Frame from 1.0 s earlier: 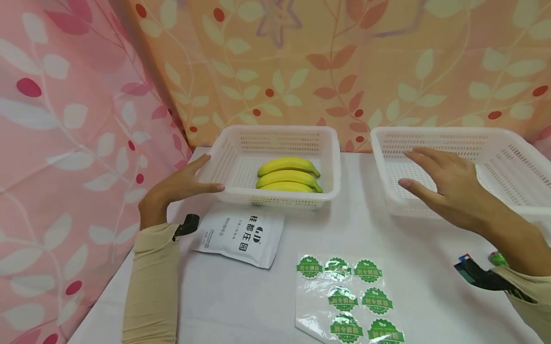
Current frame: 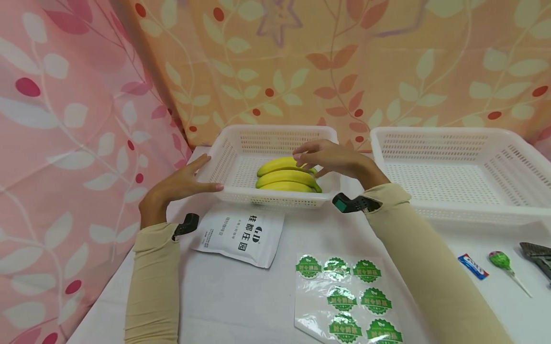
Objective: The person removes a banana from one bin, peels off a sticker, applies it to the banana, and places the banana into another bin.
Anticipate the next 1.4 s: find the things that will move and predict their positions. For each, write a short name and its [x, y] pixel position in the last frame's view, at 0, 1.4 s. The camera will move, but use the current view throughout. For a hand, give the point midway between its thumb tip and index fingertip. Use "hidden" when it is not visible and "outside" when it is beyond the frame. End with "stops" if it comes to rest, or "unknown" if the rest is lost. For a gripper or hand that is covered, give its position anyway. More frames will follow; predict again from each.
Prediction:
right hand: [295, 159] [289, 180]

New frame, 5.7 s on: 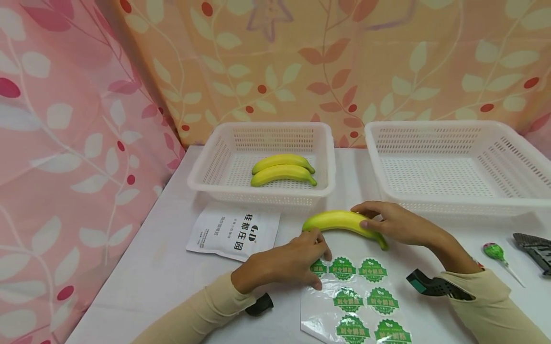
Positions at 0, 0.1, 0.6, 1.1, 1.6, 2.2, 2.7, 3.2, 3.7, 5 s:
round green sticker: [317, 269] [318, 268] [319, 263] [320, 256] [322, 250] [344, 229] [335, 229] [339, 221] stops
round green sticker: [342, 269] [342, 269] [347, 270] [346, 261] stops
glossy sheet of green stickers: [351, 300] [351, 299] [350, 301] [353, 293] [359, 288] [355, 291] stops
left hand: [326, 278] [326, 279] [330, 266] [329, 261] [330, 259] [332, 244] [326, 232] [327, 221] [341, 218] [341, 222]
right hand: [354, 220] [354, 220] [345, 225] [330, 268] [332, 258] [354, 232] [342, 234] [348, 222] [352, 219] [342, 224]

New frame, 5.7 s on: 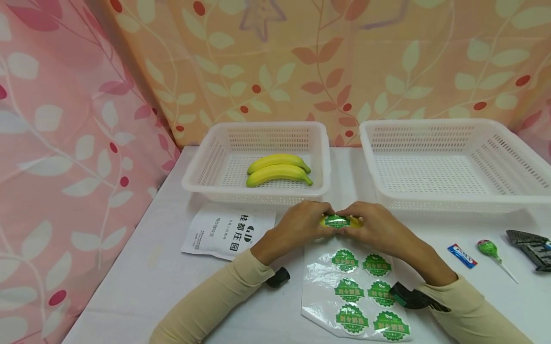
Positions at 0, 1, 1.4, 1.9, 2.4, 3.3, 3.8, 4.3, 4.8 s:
yellow banana: [341, 222] [342, 226] [349, 233] [413, 220] [469, 196] [447, 153] [440, 171] [431, 182] [420, 193]
round green sticker: [337, 222] [338, 224] [350, 229] [415, 217] [471, 194] [449, 150] [433, 166] [427, 177] [421, 188]
left hand: [335, 226] [337, 228] [347, 220] [357, 223] [388, 199] [389, 181] stops
right hand: [337, 226] [339, 228] [354, 233] [422, 220] [477, 196] [460, 156] [444, 171] unknown

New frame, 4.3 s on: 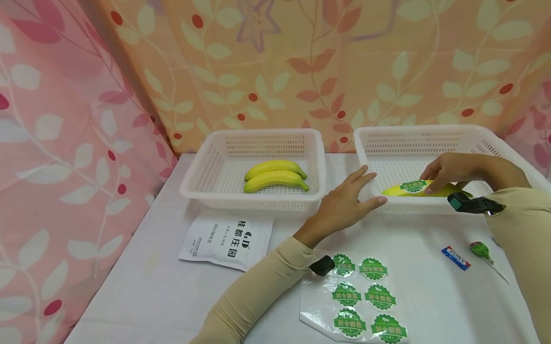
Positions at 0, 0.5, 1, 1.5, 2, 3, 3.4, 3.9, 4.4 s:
yellow banana: [420, 184] [411, 195] stops
round green sticker: [419, 181] [414, 191] stops
left hand: [382, 186] [382, 187] [382, 186] [380, 192] [310, 193] [199, 174] [195, 179] stops

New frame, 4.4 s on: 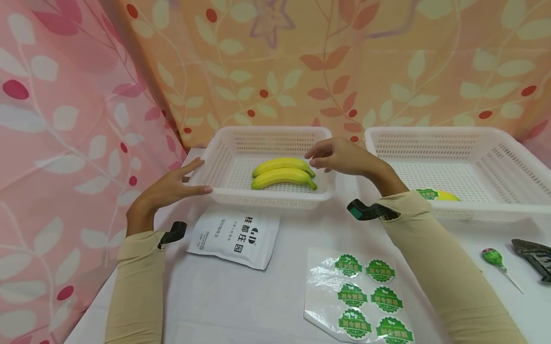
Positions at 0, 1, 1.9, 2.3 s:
yellow banana: [284, 176] [283, 176] [280, 178] [276, 162]
right hand: [308, 161] [286, 171] [291, 180] [289, 168]

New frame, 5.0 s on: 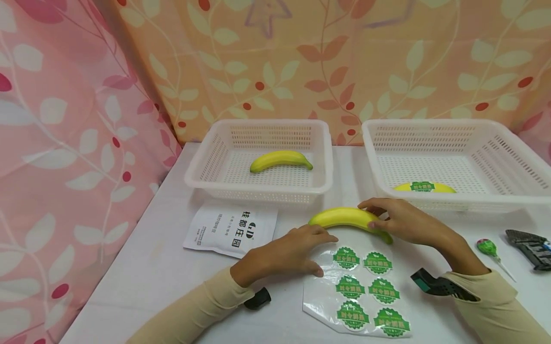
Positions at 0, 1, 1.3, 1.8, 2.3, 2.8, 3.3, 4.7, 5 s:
round green sticker: [346, 258] [345, 252] [346, 249] [347, 248] [349, 250] [345, 248] [349, 229] [346, 220] [349, 216]
glossy sheet of green stickers: [352, 287] [351, 281] [352, 278] [353, 276] [350, 275] [350, 280] [347, 283] stops
left hand: [330, 260] [330, 249] [330, 245] [331, 244] [331, 244] [330, 248] [326, 254] [329, 224] [342, 224]
right hand: [361, 219] [348, 255] [346, 256] [346, 255] [348, 257] [354, 258] [359, 233] [357, 221] [358, 216]

